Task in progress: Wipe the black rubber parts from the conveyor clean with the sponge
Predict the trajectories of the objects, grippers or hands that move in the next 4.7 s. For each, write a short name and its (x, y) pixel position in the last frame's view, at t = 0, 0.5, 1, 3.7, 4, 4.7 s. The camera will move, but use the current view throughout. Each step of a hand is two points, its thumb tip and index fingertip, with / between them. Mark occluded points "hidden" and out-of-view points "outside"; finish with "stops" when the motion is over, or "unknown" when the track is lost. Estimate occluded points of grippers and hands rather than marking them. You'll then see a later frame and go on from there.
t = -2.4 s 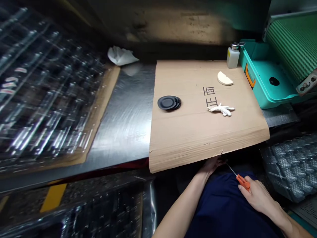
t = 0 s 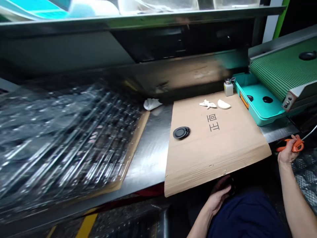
orange air blow gun: (294, 145) hidden hidden hidden hidden (287, 145)
stack of black rubber discs: (181, 133) (181, 133) (181, 133) (176, 134) (179, 134) (186, 137)
stack of black rubber discs: (225, 185) (214, 208) outside hidden hidden hidden
left hand: (230, 187)/(230, 176) (215, 223)/(219, 194) outside (77, 79)/(67, 74) (91, 102)/(81, 91) (191, 138)/(192, 131)

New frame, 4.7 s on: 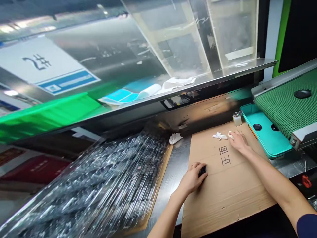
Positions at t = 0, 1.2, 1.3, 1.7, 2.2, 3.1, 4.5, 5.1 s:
half-round cream sponge: (231, 135) hidden hidden (231, 132) (222, 133) (221, 139) (223, 143) (231, 134)
stack of black rubber discs: (202, 171) hidden hidden (197, 181) stops
black rubber disc: (302, 94) (281, 102) (255, 117) (222, 142) (220, 140) hidden hidden (221, 142)
left hand: (206, 173)/(207, 165) (285, 103)/(278, 100) (262, 116)/(254, 110) (222, 140)/(220, 138) (217, 138)/(221, 134) (219, 139)/(223, 134) (220, 140)/(222, 135) (217, 140)/(222, 135)
right hand: (231, 138)/(230, 135) (231, 137)/(229, 133) (232, 137)/(231, 133) (229, 136)/(230, 130) (221, 140)/(219, 136) (223, 141)/(222, 139) (225, 138)/(228, 137) (231, 132)/(232, 132)

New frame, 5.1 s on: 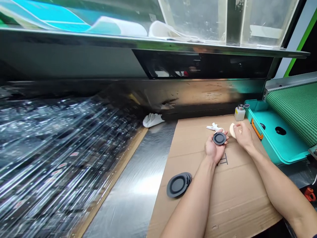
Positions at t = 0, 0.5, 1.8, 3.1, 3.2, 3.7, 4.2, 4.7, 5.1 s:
half-round cream sponge: (233, 130) (229, 141) (236, 147) (236, 147) (236, 147) (236, 147) (236, 147) (236, 147) hidden
small twisted white cloth: (214, 128) (214, 128) hidden (228, 133) (226, 136) (226, 137) (228, 138) (234, 132) (226, 135)
black rubber disc: (219, 138) (222, 139) (216, 139) (220, 140) (223, 142) (224, 142) (224, 144) (217, 140) (219, 139)
left hand: (214, 134)/(222, 130) (216, 133)/(224, 131) (208, 132)/(222, 132) (212, 133)/(223, 135) (215, 131)/(224, 138) (219, 132)/(225, 143) (217, 132)/(224, 141) (210, 136)/(222, 135) (210, 132)/(220, 136)
right hand: (234, 128)/(234, 129) (226, 138)/(226, 139) unknown

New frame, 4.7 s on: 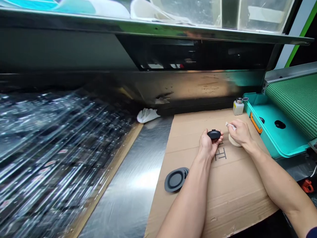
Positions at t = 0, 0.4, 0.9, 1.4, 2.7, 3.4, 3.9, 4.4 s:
half-round cream sponge: (234, 141) hidden hidden hidden (230, 133) (231, 127) (228, 127) (226, 126)
small twisted white cloth: (231, 126) (223, 129) (217, 134) (228, 127) (234, 123) (241, 123) stops
black rubber disc: (214, 134) (216, 133) (214, 135) (216, 133) (208, 131) (214, 131) (222, 132) (221, 134)
left hand: (207, 130)/(219, 130) (207, 127)/(218, 130) (207, 126)/(216, 133) (209, 127)/(218, 126) (201, 130)/(205, 125) (210, 126)/(215, 125) (233, 136)/(217, 120) (230, 132)/(226, 130)
right hand: (229, 126)/(227, 127) (220, 128)/(220, 130) (217, 134)/(217, 137) (225, 125)/(224, 128) (229, 138)/(230, 134) (230, 128)/(230, 127) (227, 133)/(226, 130) (227, 133)/(226, 130)

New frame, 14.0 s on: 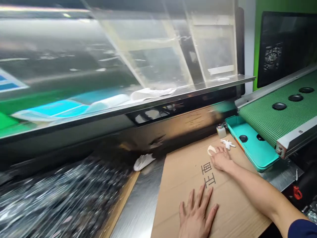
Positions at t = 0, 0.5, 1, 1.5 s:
black rubber disc: (279, 106) (279, 106) (260, 113) (203, 160)
left hand: (212, 207)/(210, 190) (267, 114)/(261, 110) (262, 116)/(258, 111) (205, 158)/(206, 157)

